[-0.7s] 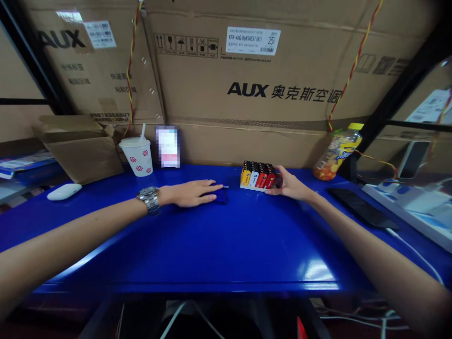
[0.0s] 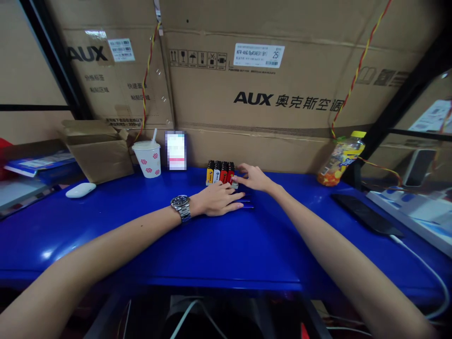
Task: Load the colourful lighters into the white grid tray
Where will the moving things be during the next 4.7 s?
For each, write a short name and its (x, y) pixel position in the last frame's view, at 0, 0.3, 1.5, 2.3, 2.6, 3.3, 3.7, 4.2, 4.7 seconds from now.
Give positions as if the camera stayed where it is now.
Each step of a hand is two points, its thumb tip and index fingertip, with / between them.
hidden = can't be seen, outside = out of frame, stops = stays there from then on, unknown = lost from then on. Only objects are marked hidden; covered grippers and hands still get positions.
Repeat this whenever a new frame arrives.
blue lighter: hidden hidden (248, 192) (252, 168) (250, 179) (251, 176) (251, 172) (241, 166) (236, 168)
blue lighter: hidden hidden (202, 185) (205, 178) (206, 188) (201, 190) (205, 184) (209, 181) (213, 181)
left hand: (242, 206)/(245, 195) (223, 183)/(219, 185) (212, 187)/(206, 188) (212, 182)/(210, 179) (212, 176)/(206, 192) (203, 178)/(203, 192) (206, 172)/(210, 190) (208, 185)/(213, 179) (211, 188)/(215, 177)
right hand: (232, 179)/(234, 171) (235, 176)/(250, 185) (242, 194)/(244, 193) (246, 163)/(249, 171) (245, 165)/(251, 180) (240, 175)/(249, 182) (252, 160)/(244, 171) (240, 161)/(243, 162) (236, 163)/(237, 161)

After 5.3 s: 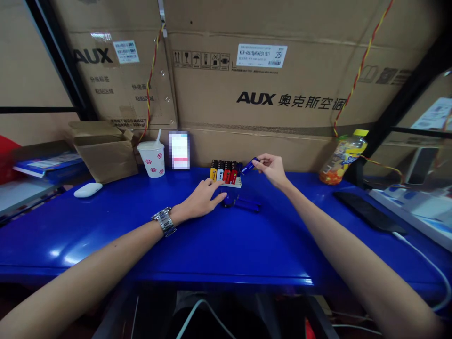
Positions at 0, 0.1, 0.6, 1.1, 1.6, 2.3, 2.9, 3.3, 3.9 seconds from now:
blue lighter: (249, 167) (246, 169) (239, 170) (239, 171) (239, 171) (239, 171) (239, 171) hidden hidden
blue lighter: (226, 201) (226, 201) (222, 201) (220, 186) (218, 183) (218, 182) (214, 188) stops
blue lighter: (249, 202) (249, 202) (249, 202) (249, 202) (241, 196) (250, 170) (253, 177) (250, 174) (249, 176)
left hand: (225, 193)/(226, 185) (226, 197)/(229, 190) (217, 200)/(228, 199) (218, 193)/(221, 189) (218, 189)/(219, 190) (221, 183)/(217, 189) (225, 187)/(210, 195) (222, 192)/(212, 195) (225, 182)/(210, 194)
right hand: (251, 161)/(254, 162) (247, 165)/(250, 165) (241, 178)/(242, 173) (241, 192)/(240, 192) (248, 196)/(246, 194) (248, 162)/(251, 166) (246, 162)/(254, 175) (238, 170)/(247, 177) (238, 173)/(247, 182)

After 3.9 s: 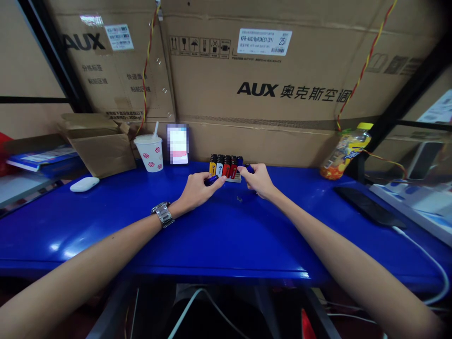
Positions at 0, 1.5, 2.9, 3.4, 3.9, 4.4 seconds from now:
blue lighter: (211, 180) (210, 178) (214, 179) (239, 166) stops
blue lighter: (249, 169) (246, 162) (239, 167) hidden hidden hidden
blue lighter: (247, 198) (247, 198) (247, 198) (247, 198) (235, 196) (227, 183)
left hand: (225, 176)/(209, 188) (212, 182)/(207, 185) (217, 184)/(213, 186) (223, 187)/(225, 179) (238, 205)/(234, 200) (224, 188)/(224, 191)
right hand: (238, 167)/(247, 176) (244, 161)/(245, 164) (237, 168)/(237, 170) (242, 162)/(246, 164) (243, 167)/(245, 160) (249, 171)/(247, 160)

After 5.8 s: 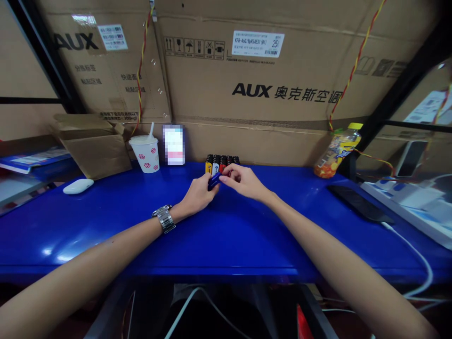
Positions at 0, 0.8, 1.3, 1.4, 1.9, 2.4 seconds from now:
blue lighter: (214, 180) (236, 172) stops
left hand: (218, 184)/(215, 186) (218, 162)/(218, 158) (247, 157)/(245, 146) (248, 156)/(245, 143) (253, 163)/(242, 149) (248, 165)/(236, 148)
right hand: (222, 176)/(226, 178) (246, 168)/(248, 158) (251, 168)/(251, 157) (251, 168)/(250, 158) (250, 170)/(247, 160) (248, 172)/(245, 161)

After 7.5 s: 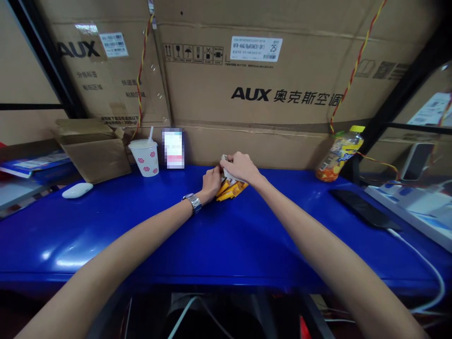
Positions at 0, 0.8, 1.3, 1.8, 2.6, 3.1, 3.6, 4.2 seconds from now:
white grid tray: (230, 170) (251, 167) (265, 165) (238, 170) (219, 168) (234, 183) (235, 179) (233, 185)
left hand: (217, 168)/(224, 176) (227, 174)/(222, 178) (235, 182)/(238, 175) (216, 183)/(213, 179) (214, 179)/(206, 164) (227, 192)/(222, 180) (227, 188)/(223, 172) (213, 185)/(210, 187)

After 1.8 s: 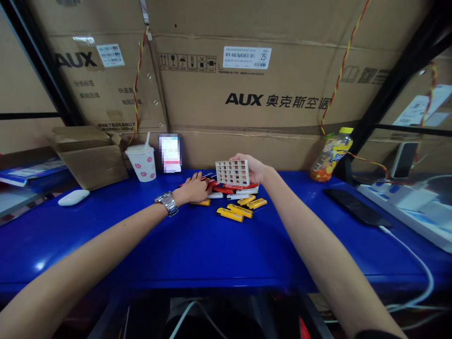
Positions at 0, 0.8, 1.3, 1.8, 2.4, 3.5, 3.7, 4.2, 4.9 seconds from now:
white grid tray: (232, 172) (214, 171) (229, 186) (230, 182) (228, 187) stops
red lighter: hidden hidden (248, 181) (251, 181) (252, 183) (236, 183) (240, 182) (236, 178) (243, 172)
red lighter: hidden hidden hidden hidden (209, 187) (209, 176) (212, 190) (209, 185) (209, 181)
left hand: (213, 186)/(210, 181) (210, 182)/(202, 167) (223, 194)/(218, 183) (223, 191)/(220, 174) (210, 187)/(207, 190) (214, 175)/(213, 176) (219, 192)/(212, 190) (220, 189)/(215, 192) (216, 183)/(206, 189)
right hand: (231, 160)/(223, 173) (228, 189)/(229, 186) (250, 188)/(245, 179) (253, 186)/(250, 186) (250, 182)/(253, 185) (227, 193)/(227, 185) (231, 192)/(233, 185) (226, 180)/(232, 185) (236, 172)/(246, 179)

